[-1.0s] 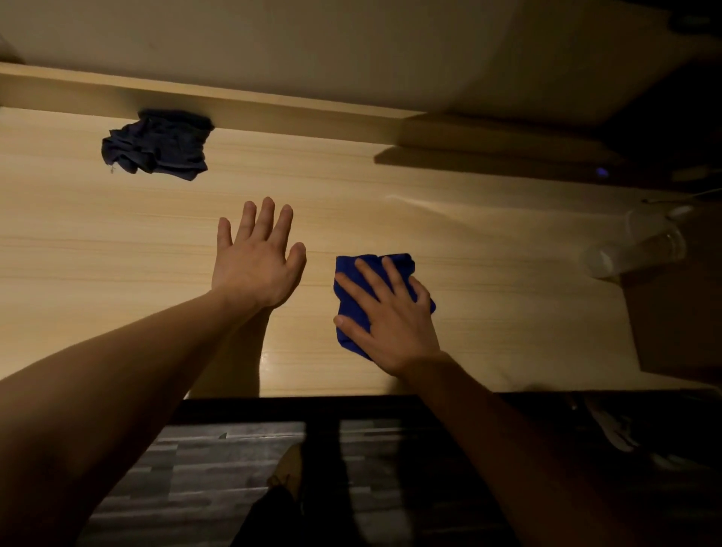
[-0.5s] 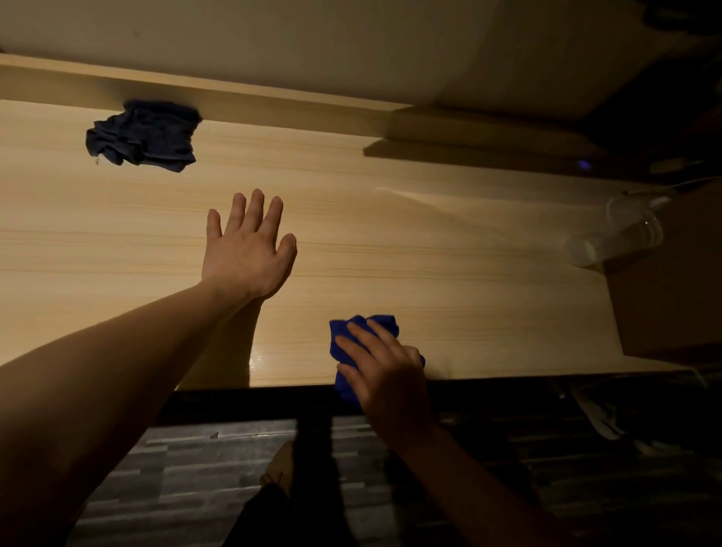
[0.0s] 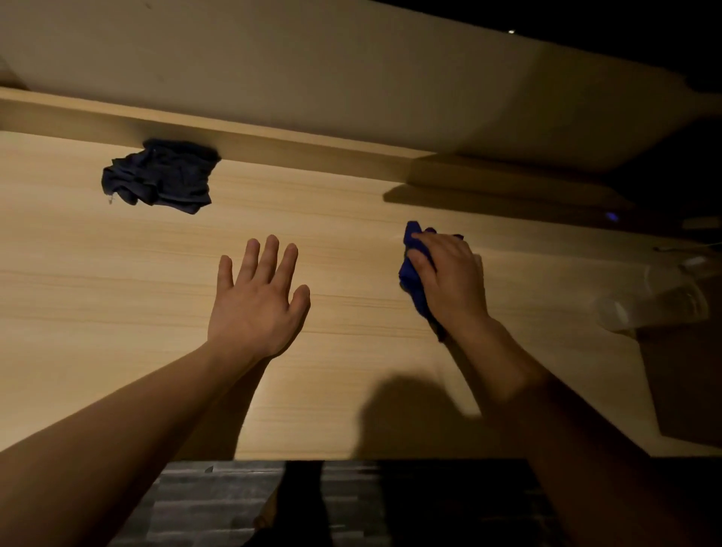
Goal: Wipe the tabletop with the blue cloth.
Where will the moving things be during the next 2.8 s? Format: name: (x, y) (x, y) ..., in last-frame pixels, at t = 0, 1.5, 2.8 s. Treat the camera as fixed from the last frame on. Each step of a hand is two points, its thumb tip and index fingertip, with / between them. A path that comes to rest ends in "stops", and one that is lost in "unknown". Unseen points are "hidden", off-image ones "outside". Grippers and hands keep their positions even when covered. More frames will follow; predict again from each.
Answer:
bright blue cloth: (426, 276) (451, 378) outside
left hand: (301, 281)/(287, 241) (301, 281)/(286, 241) outside/(16, 275)
right hand: (416, 253)/(416, 238) (413, 385)/(418, 339) (4, 262)/(41, 305)

